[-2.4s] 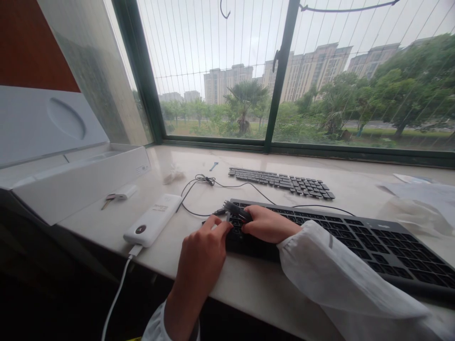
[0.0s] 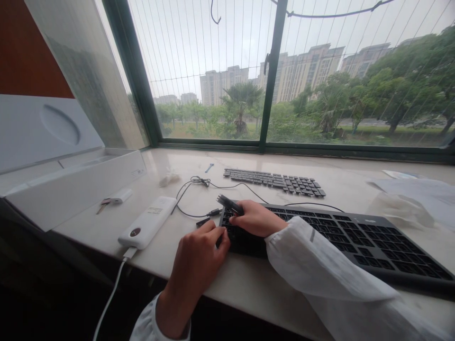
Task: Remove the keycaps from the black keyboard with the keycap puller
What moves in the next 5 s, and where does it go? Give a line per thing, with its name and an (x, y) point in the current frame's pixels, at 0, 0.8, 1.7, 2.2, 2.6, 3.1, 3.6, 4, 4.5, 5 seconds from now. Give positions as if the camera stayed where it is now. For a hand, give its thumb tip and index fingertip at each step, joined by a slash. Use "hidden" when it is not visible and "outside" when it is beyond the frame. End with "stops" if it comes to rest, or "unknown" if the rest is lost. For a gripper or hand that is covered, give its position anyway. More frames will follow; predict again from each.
dark keycap puller: (231, 207) (242, 191) (252, 178) (263, 176) (261, 180) (270, 171) (272, 170) (260, 177) (264, 174) (268, 173)
black keycap: hidden hidden (229, 173) (240, 172) (248, 173) (248, 174) (249, 174) (247, 177) (248, 177) (252, 178)
left hand: (225, 232)/(224, 240) (204, 221)/(204, 217) (234, 179)/(237, 161) (243, 177)/(247, 171) (255, 172)/(252, 167) (251, 167)/(248, 171) (253, 173)/(250, 169) (254, 172)/(252, 171) (254, 176)/(254, 174) (254, 183)/(252, 176)
right hand: (234, 222)/(236, 223) (247, 199)/(248, 198) (258, 181)/(259, 178) (267, 179)/(268, 179) (259, 182)/(262, 178) (260, 175)/(258, 179) (261, 175)/(260, 180) (250, 183)/(251, 188) (254, 180)/(253, 184) (259, 179)/(258, 183)

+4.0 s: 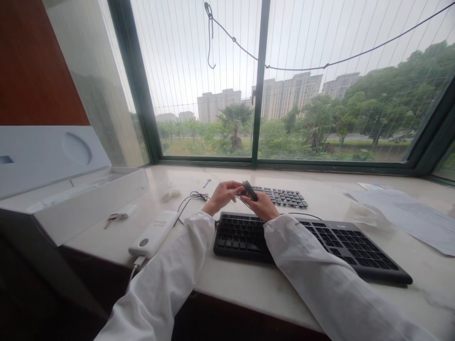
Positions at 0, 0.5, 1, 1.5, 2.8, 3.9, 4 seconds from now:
black keycap: (240, 191) (240, 191) (243, 192) (235, 189) (221, 190) hidden hidden
left hand: (245, 187)/(244, 186) (245, 190)/(246, 188) (245, 196)/(244, 191) (236, 193)/(235, 189) (222, 191)/(223, 190) (229, 183)/(225, 181) (230, 182)/(225, 180)
right hand: (242, 197)/(244, 201) (245, 194)/(245, 198) (250, 193)/(249, 196) (252, 195)/(253, 197) (255, 202)/(255, 200) stops

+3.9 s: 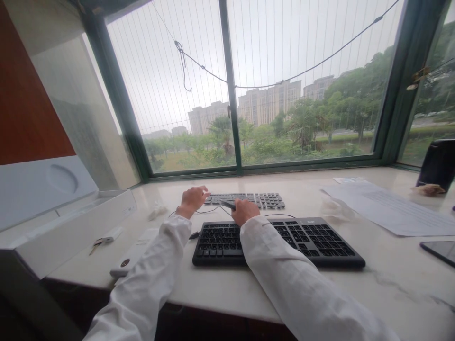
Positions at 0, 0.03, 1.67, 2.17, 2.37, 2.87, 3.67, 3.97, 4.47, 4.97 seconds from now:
dark keycap puller: (229, 205) (230, 205) hidden (313, 202) (300, 209) (297, 212) (297, 212) (299, 211) (293, 210) (285, 211)
left hand: (210, 194)/(207, 192) (210, 194)/(207, 192) (235, 205)/(226, 212) (283, 257)/(279, 248) (280, 254)/(279, 254) (280, 253)/(276, 253) stops

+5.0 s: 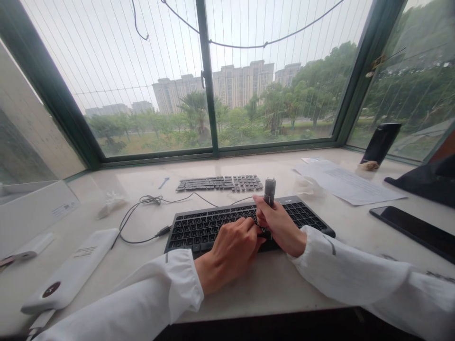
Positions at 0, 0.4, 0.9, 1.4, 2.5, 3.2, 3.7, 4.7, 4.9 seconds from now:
dark keycap puller: (269, 194) (272, 208) (268, 226) (267, 230) (278, 244) (270, 198) (261, 215) (273, 185) (272, 184)
black keycap: hidden hidden hidden hidden hidden hidden (249, 216) (232, 187) (233, 188)
left hand: (263, 239)/(259, 235) (265, 242)/(260, 234) (261, 238)/(255, 234) (259, 238)/(256, 236) (262, 240)/(259, 240) (255, 225)/(255, 215) (246, 219)/(243, 212) (225, 188)/(224, 188) (228, 190)/(226, 189)
right hand: (254, 195)/(264, 212) (253, 207)/(263, 224) (246, 225)/(252, 236) (248, 228)/(253, 240) (251, 236)/(264, 251) (260, 200)/(267, 206) (266, 217)/(254, 214) (278, 186)/(277, 188) (278, 185)/(277, 188)

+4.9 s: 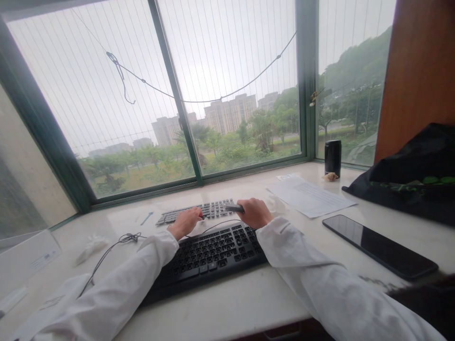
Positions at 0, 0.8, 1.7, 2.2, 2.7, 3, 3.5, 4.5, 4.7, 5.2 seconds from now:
dark keycap puller: (235, 208) (235, 209) (235, 209) (235, 209) (236, 209) (238, 201) (227, 216) (219, 222) stops
left hand: (202, 218)/(201, 218) (203, 217)/(203, 214) (204, 217)/(203, 213) (204, 218)/(203, 213) (205, 219)/(203, 221) (218, 266)/(214, 250) (210, 270)/(210, 267) stops
right hand: (240, 209)/(241, 211) (239, 210)/(241, 212) (240, 210)/(241, 213) (240, 210)/(241, 212) (239, 210)/(240, 212) (230, 201)/(234, 214) (213, 215)/(221, 232) (206, 224)/(215, 240) (204, 226)/(214, 242) (208, 223)/(215, 241)

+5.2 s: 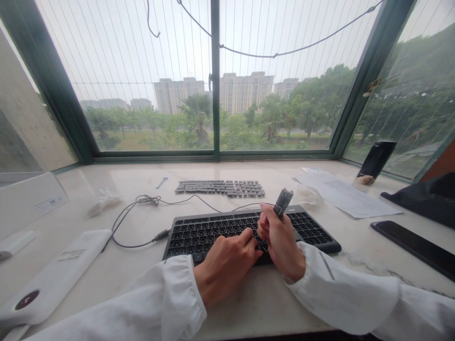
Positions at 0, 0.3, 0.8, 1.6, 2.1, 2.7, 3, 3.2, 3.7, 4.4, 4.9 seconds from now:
dark keycap puller: (281, 206) (281, 202) (283, 207) (278, 206) (276, 204) (275, 232) (272, 238) (273, 240) (282, 280) (265, 204) (257, 210)
left hand: (259, 253)/(253, 249) (260, 253)/(253, 251) (259, 252)/(253, 250) (259, 252)/(252, 250) (259, 252)/(255, 248) (260, 253)/(261, 253) (260, 251)/(258, 253) (260, 252)/(257, 253) (257, 252)/(256, 255) (251, 234)/(247, 228) (246, 230)/(246, 225)
right hand: (263, 203)/(268, 223) (265, 200)/(276, 223) (261, 207)/(277, 231) (261, 204)/(268, 226) (257, 204)/(267, 227) (249, 228)/(260, 248) (247, 233)/(251, 251) (247, 234)/(251, 252) (243, 256)/(261, 272) (254, 211)/(263, 223) (251, 223)/(258, 230)

